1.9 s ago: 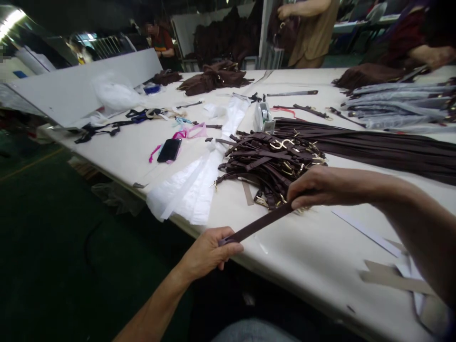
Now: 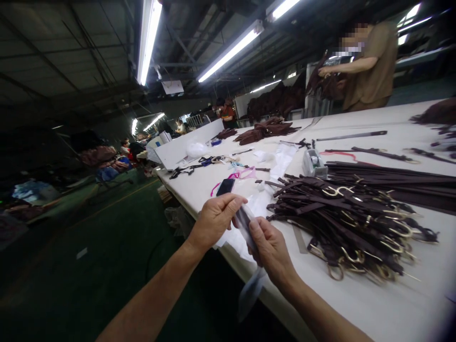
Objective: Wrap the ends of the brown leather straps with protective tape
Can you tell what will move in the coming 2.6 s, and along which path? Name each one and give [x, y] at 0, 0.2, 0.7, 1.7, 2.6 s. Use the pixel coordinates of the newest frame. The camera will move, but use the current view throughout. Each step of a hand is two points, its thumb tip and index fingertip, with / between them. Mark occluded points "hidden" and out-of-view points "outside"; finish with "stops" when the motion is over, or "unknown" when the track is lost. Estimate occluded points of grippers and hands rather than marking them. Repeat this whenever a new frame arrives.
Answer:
brown strap in translucent sleeve: [245, 228] [245, 224] [257, 230] [232, 268] [231, 227]
left hand: [243, 200]/[245, 209] [240, 194]/[234, 199] [253, 219]/[253, 224] [248, 262]/[242, 289] [198, 287]/[212, 297]
right hand: [251, 222]/[247, 236] [252, 222]/[253, 240] [263, 228]/[265, 245] [245, 256]/[237, 251] [248, 205]/[250, 207]

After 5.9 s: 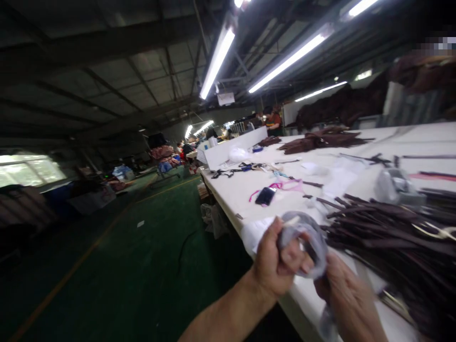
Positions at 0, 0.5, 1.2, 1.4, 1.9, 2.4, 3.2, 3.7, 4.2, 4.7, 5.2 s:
brown strap in translucent sleeve: [304, 243] [312, 267] [372, 304] [376, 310] [371, 305] [383, 310] [373, 304] [360, 290] [364, 292] [351, 277] [356, 276]
left hand: [273, 219]/[309, 244] [314, 246]/[324, 255] outside/[389, 335] outside/[389, 336] [381, 341]/[383, 335] [379, 334]/[388, 331] [378, 331]/[383, 325] [365, 316]/[368, 307] [371, 319]/[371, 309] [357, 299]/[355, 290] [349, 282]/[354, 289]
right hand: [322, 257]/[314, 277] [310, 286]/[307, 307] [379, 335]/outside outside outside/[383, 327] outside/[418, 323] unknown

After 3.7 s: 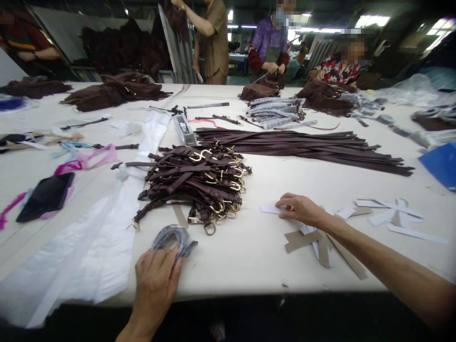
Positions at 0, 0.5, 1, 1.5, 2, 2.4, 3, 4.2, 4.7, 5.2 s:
brown strap in translucent sleeve: [172, 241] [175, 241] [160, 241] [149, 251] [172, 257] [162, 258] [162, 259] [163, 257] stops
white and tan paper strip: [273, 209] [272, 207] [277, 197] [247, 201] [143, 270] [168, 293] [165, 279] [161, 275] [161, 275] [163, 280]
left hand: [179, 260]/[180, 249] [182, 259]/[182, 249] [167, 258]/[167, 249] [140, 269]/[153, 264] [159, 285]/[173, 262] [171, 276]/[174, 263] [175, 276]/[174, 268] [163, 278]/[168, 270] [166, 282]/[170, 270] [162, 280]/[168, 270]
right hand: [281, 212]/[278, 211] [280, 210]/[276, 211] [286, 198]/[284, 198] [248, 211]/[246, 212] [170, 272]/[177, 273] [190, 300]/[173, 299] [182, 269]/[173, 277] [178, 265]/[175, 272] [179, 267]/[173, 274] [181, 269]/[171, 278]

